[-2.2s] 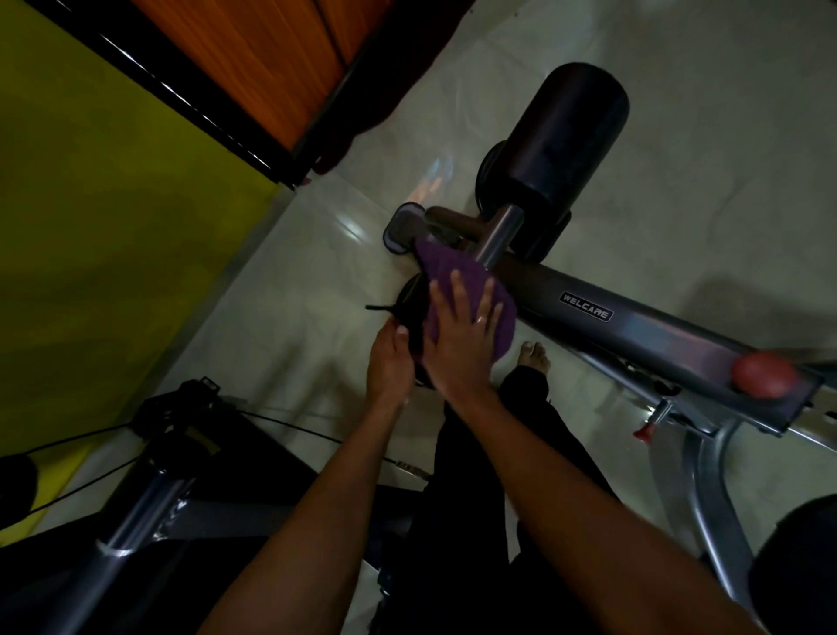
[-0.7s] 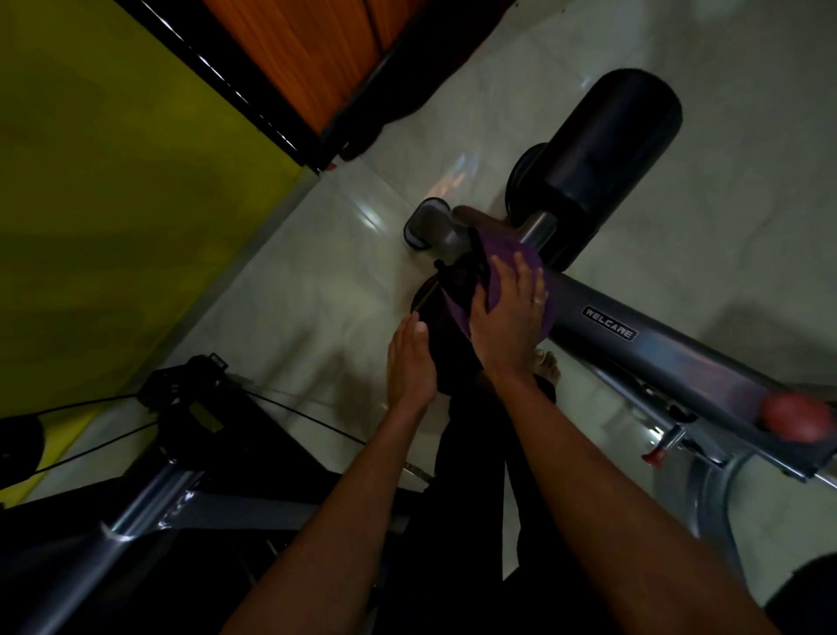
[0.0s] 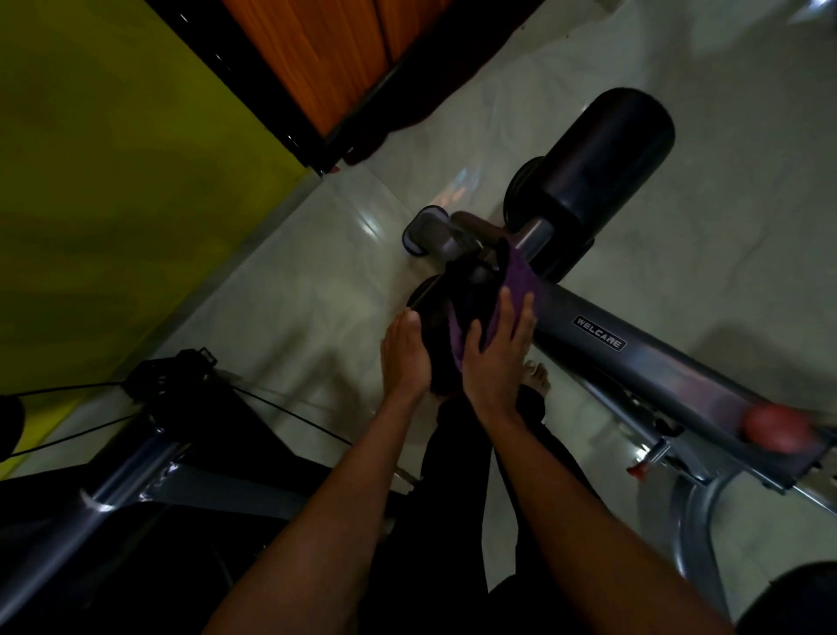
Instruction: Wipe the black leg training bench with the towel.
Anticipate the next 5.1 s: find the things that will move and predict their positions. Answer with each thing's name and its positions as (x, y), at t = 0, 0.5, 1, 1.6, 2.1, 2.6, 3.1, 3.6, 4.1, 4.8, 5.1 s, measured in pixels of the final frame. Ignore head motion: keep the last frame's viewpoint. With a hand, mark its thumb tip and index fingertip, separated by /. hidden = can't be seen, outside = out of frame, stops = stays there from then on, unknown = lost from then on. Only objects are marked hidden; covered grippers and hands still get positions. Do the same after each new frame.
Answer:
purple and black towel: (494, 299) (493, 292) (468, 331) (458, 347) (490, 308) (490, 289) (486, 282) (576, 223) (636, 142) (626, 194) (639, 132)
left hand: (411, 305)/(415, 316) (425, 334)/(415, 326) (416, 321)/(424, 323) (397, 316)/(414, 322) (391, 320)/(400, 327) (399, 335)/(396, 331) (405, 327)/(408, 334) (490, 258)/(487, 268) (539, 168)/(535, 166) (543, 153)/(540, 182) (555, 150)/(544, 174)
right hand: (473, 322)/(505, 290) (467, 310)/(483, 274) (423, 362)/(431, 318) (418, 389)/(435, 341) (463, 335)/(489, 302) (453, 296)/(460, 267) (469, 305)/(472, 274) (560, 249)/(567, 218) (601, 168)/(625, 151) (609, 193)/(643, 183) (599, 153)/(619, 121)

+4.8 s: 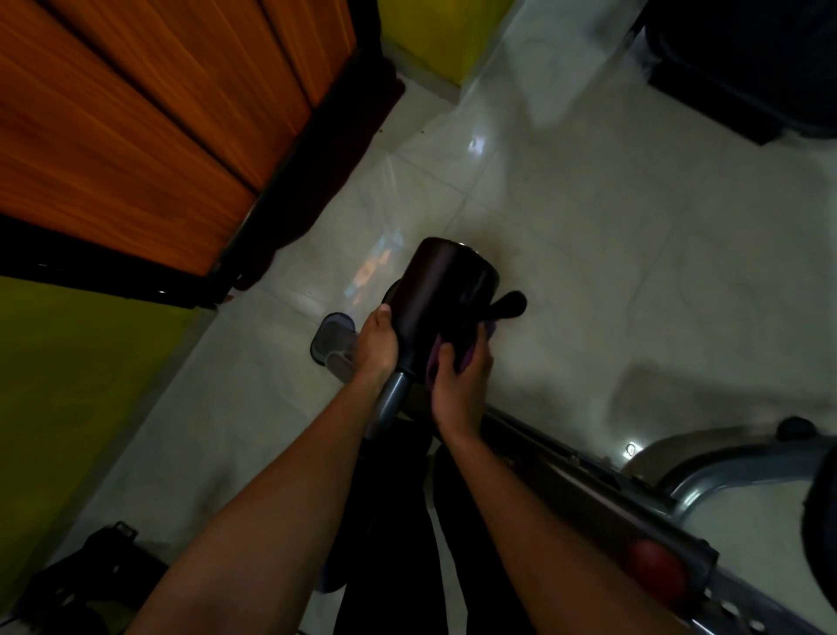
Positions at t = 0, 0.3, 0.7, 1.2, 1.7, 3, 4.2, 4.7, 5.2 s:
purple and black towel: (464, 338) (455, 284) (463, 340) (468, 287) (458, 276) (449, 287) (455, 304) (474, 307) (516, 381)
left hand: (382, 305)/(395, 320) (388, 306)/(395, 315) (384, 304)/(387, 314) (377, 296)/(399, 314) (394, 302)/(401, 309) (416, 333)/(398, 315) (384, 317)/(381, 307) (399, 336)/(385, 312) (444, 375)/(433, 347)
right hand: (446, 343)/(479, 321) (423, 313)/(436, 274) (432, 351)/(472, 322) (457, 286)/(498, 264) (434, 297)/(456, 258) (425, 320)/(434, 278) (419, 337)/(431, 299) (456, 315)/(484, 280) (510, 398)/(503, 362)

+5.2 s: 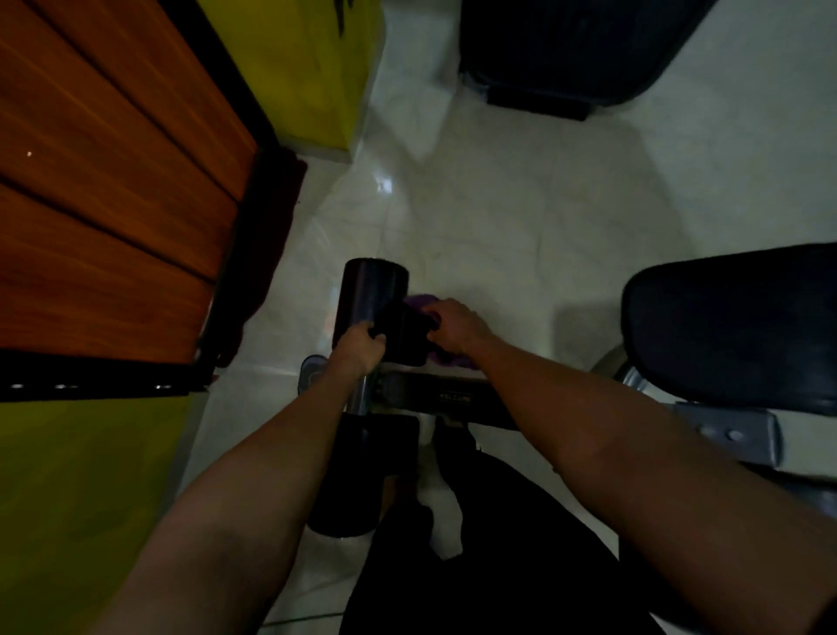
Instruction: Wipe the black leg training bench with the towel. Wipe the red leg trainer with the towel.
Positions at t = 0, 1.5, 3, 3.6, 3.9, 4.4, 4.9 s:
purple and black towel: (432, 327) outside hidden hidden hidden hidden hidden
left hand: (382, 338)/(372, 326) outside outside unknown
right hand: (430, 338)/(420, 319) outside unknown

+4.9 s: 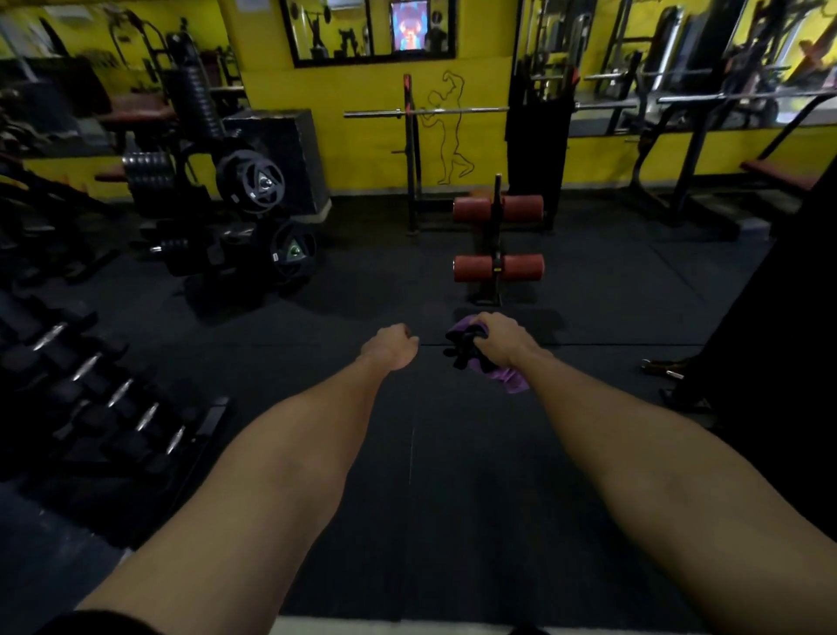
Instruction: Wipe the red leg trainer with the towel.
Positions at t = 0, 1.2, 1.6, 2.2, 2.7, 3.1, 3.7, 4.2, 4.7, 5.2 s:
purple and black towel: (480, 351) (448, 217) (446, 214) (451, 216) (454, 218) (462, 234) (476, 252) (478, 257) (470, 256) (480, 258)
left hand: (416, 335)/(407, 334) (424, 210)/(422, 214) (427, 207)/(427, 212) (435, 207)/(435, 212) (446, 208)/(446, 213) (460, 223)/(461, 229) (470, 248)/(472, 256) (472, 251)/(473, 259) (473, 254)/(470, 269) unknown
right hand: (481, 334)/(469, 327) (447, 208)/(446, 205) (446, 207)/(446, 206) (451, 210)/(455, 211) (456, 214)/(462, 216) (465, 230)/(471, 234) (467, 250)/(480, 252) (471, 255)/(482, 254) (465, 254)/(476, 257) (479, 254)/(489, 261)

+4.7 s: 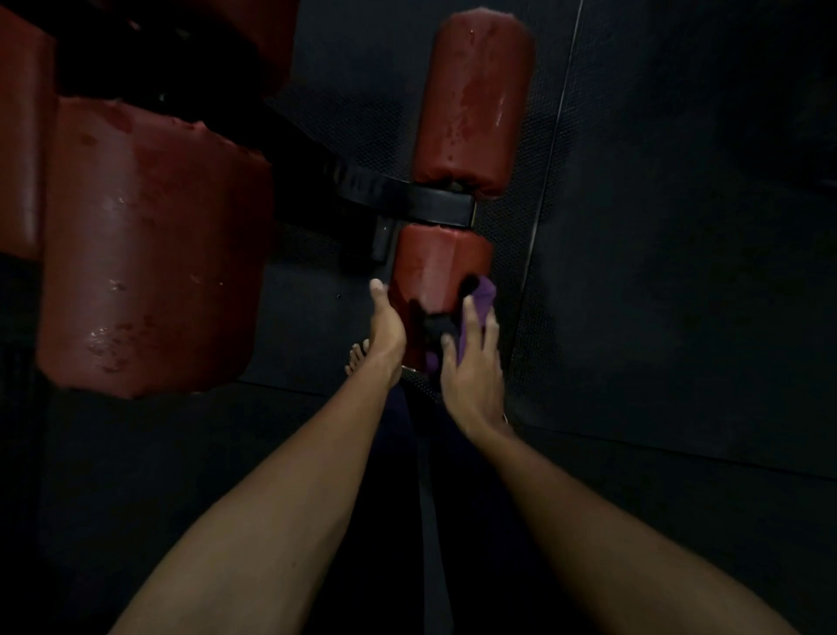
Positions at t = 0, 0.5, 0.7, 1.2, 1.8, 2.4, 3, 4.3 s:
purple and black towel: (460, 321) (467, 282) (460, 316) (475, 305) (479, 287) (483, 280) (458, 258) (455, 273)
right hand: (441, 338)/(461, 297) (454, 282)/(486, 251) (444, 336)/(460, 292) (466, 308)/(491, 282) (471, 290)/(499, 269) (471, 280)/(495, 263) (447, 278)/(461, 238) (451, 298)/(464, 258)

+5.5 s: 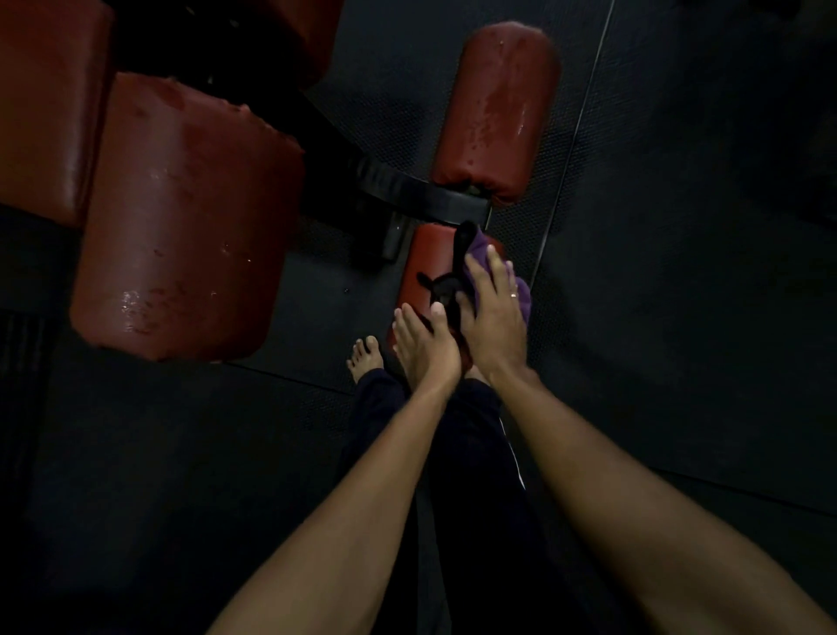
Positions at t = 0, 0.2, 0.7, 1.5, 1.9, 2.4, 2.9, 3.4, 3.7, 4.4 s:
purple and black towel: (479, 279) (493, 290) (471, 269) (471, 252) (484, 175) (494, 89) (509, 61) (517, 47) (500, 129) (515, 119)
left hand: (429, 306)/(403, 306) (409, 299)/(398, 298) (392, 298)/(407, 308) (406, 285)/(408, 295) (423, 198)/(426, 223) (440, 123)/(443, 146) (437, 107)/(442, 136) (431, 111)/(440, 138) (427, 102)/(445, 143) (451, 103)/(439, 118)
right hand: (463, 294)/(475, 255) (481, 302)/(505, 279) (457, 274)/(459, 237) (470, 274)/(468, 238) (487, 195)/(496, 166) (474, 121)/(507, 83) (481, 56)/(500, 21) (485, 59)/(509, 21) (475, 157)/(510, 115) (492, 116)/(537, 111)

